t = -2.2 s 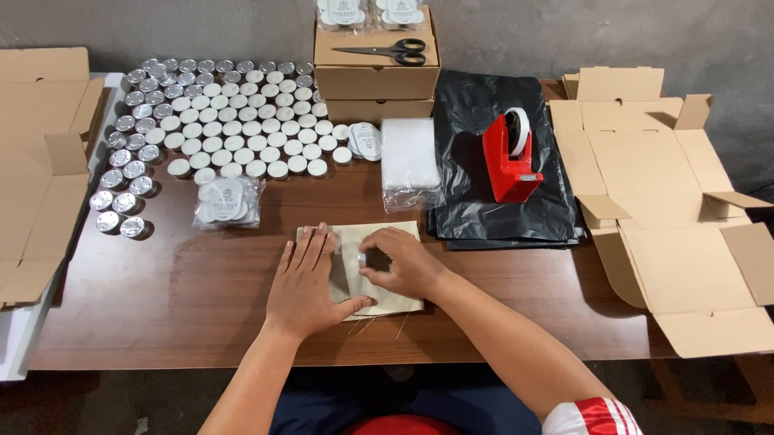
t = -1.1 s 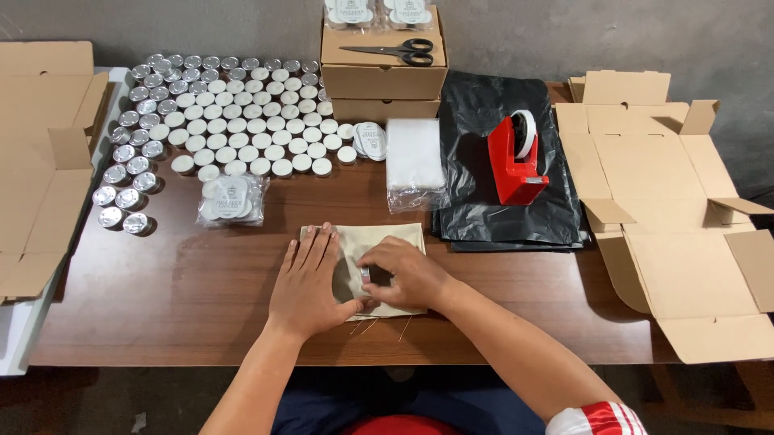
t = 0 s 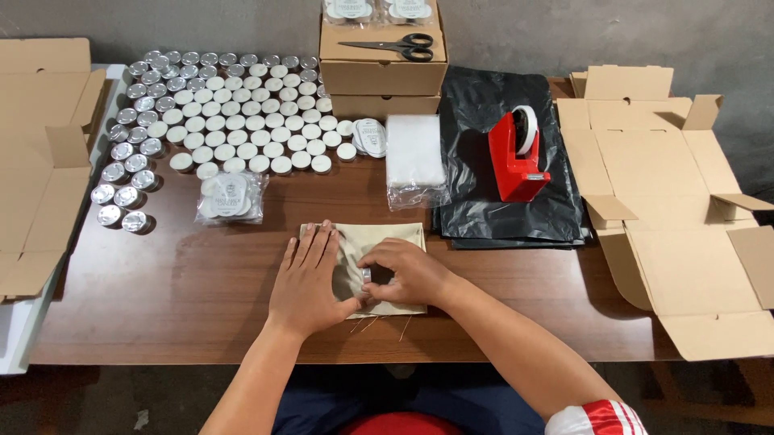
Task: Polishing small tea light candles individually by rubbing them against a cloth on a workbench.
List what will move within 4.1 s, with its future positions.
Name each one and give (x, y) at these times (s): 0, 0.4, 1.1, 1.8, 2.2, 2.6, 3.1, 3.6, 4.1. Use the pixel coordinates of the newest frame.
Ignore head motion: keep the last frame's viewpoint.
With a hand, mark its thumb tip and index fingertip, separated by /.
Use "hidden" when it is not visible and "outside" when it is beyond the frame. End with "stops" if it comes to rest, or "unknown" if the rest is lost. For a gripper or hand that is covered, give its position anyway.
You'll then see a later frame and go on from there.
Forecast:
white tea light candle in metal cup: (368, 274) (367, 251) (367, 248) (366, 254) (376, 237) (389, 219) (366, 262) (369, 241) (365, 256)
left hand: (366, 307)/(335, 235) (374, 306)/(336, 235) (374, 305)/(336, 234) (373, 305)/(340, 237) (365, 313)/(328, 242) (364, 277)/(357, 232) (379, 302)/(353, 225) (384, 307)/(352, 225) (386, 309)/(353, 225)
right hand: (362, 284)/(357, 262) (362, 250)/(359, 244) (359, 256)/(359, 241) (357, 266)/(360, 244) (370, 244)/(369, 226) (390, 224)/(389, 205) (361, 277)/(359, 255) (365, 253)/(363, 233) (358, 269)/(357, 251)

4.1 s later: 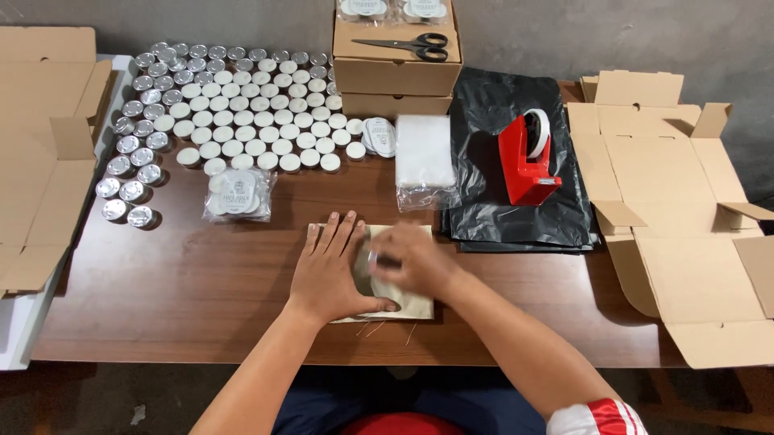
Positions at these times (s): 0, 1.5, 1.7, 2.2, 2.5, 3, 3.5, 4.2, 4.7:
white tea light candle in metal cup: (374, 257) (367, 262) (366, 268) (372, 253) (378, 241) (367, 275) (370, 265) (359, 282) (377, 238)
left hand: (395, 312)/(362, 226) (396, 368)/(365, 309) stops
right hand: (367, 271)/(366, 252) (363, 275)/(354, 253) (364, 280)/(353, 259) (365, 264)/(355, 241) (374, 253)/(370, 229) (360, 290)/(353, 265) (366, 275)/(357, 253) (354, 291)/(346, 268) (374, 248)/(372, 224)

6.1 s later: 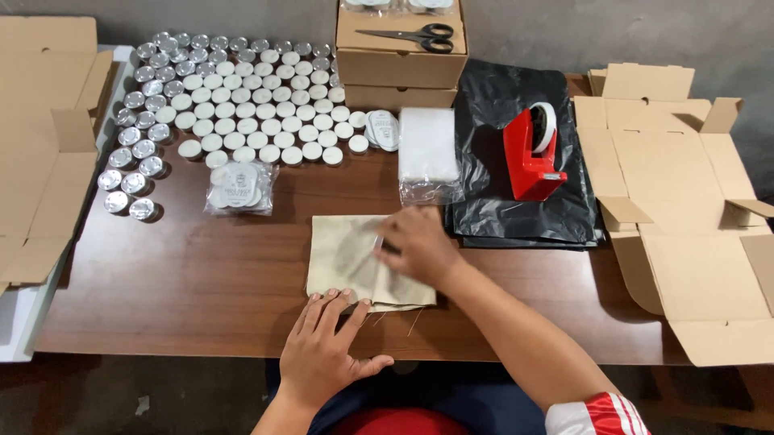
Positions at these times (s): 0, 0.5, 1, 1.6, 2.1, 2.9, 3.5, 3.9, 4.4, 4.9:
white tea light candle in metal cup: (379, 243) (377, 235) (375, 237) (368, 249) (366, 274) (374, 259) (388, 237) (392, 241) (389, 239) (360, 275)
right hand: (372, 253)/(360, 229) (371, 246)/(366, 223) (374, 240)/(367, 228) (369, 261)/(356, 238) (362, 288)/(356, 268) (362, 268)/(357, 255) (378, 247)/(375, 224) (383, 251)/(377, 231) (379, 249)/(375, 226) (359, 290)/(348, 266)

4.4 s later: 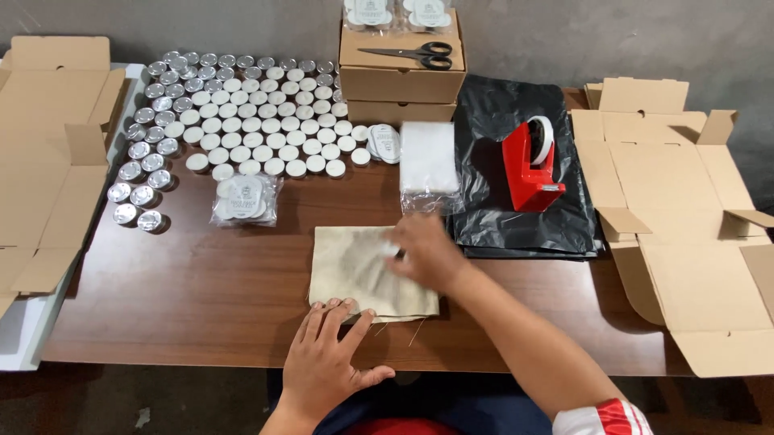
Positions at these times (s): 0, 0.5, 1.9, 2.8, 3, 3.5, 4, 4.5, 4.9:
white tea light candle in metal cup: (392, 250) (362, 286) (370, 280) (371, 262) (369, 263) (367, 271) (363, 280) (360, 291) (360, 261)
right hand: (381, 260)/(378, 237) (362, 301)/(351, 277) (367, 292)/(366, 278) (371, 259)/(364, 254) (362, 280)/(361, 249) (364, 277)/(356, 266) (360, 291)/(353, 271) (355, 306)/(349, 282) (355, 273)/(354, 248)

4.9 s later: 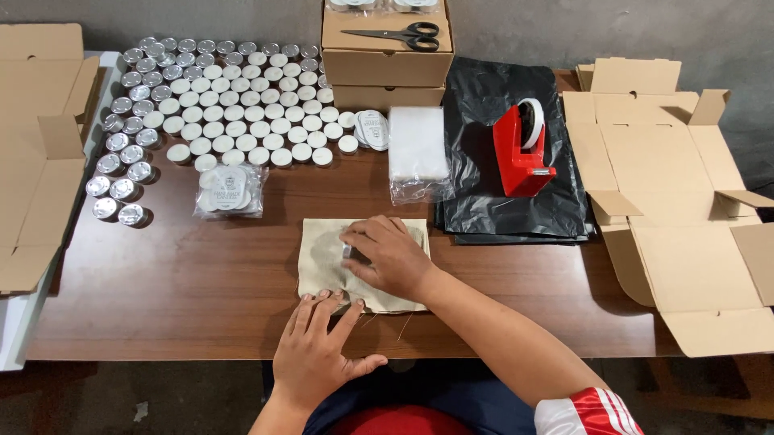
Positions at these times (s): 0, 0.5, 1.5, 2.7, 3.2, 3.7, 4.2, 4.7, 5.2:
white tea light candle in metal cup: (348, 251) (347, 266) (352, 255) (357, 249) (357, 253) (358, 278) (369, 240) (362, 264) (362, 279)
right hand: (343, 264)/(341, 238) (349, 280)/(332, 250) (350, 271)/(345, 246) (352, 261)/(352, 236) (354, 258)/(348, 246) (349, 290)/(347, 273) (359, 255)/(361, 231) (359, 276)/(355, 255) (358, 292)/(353, 270)

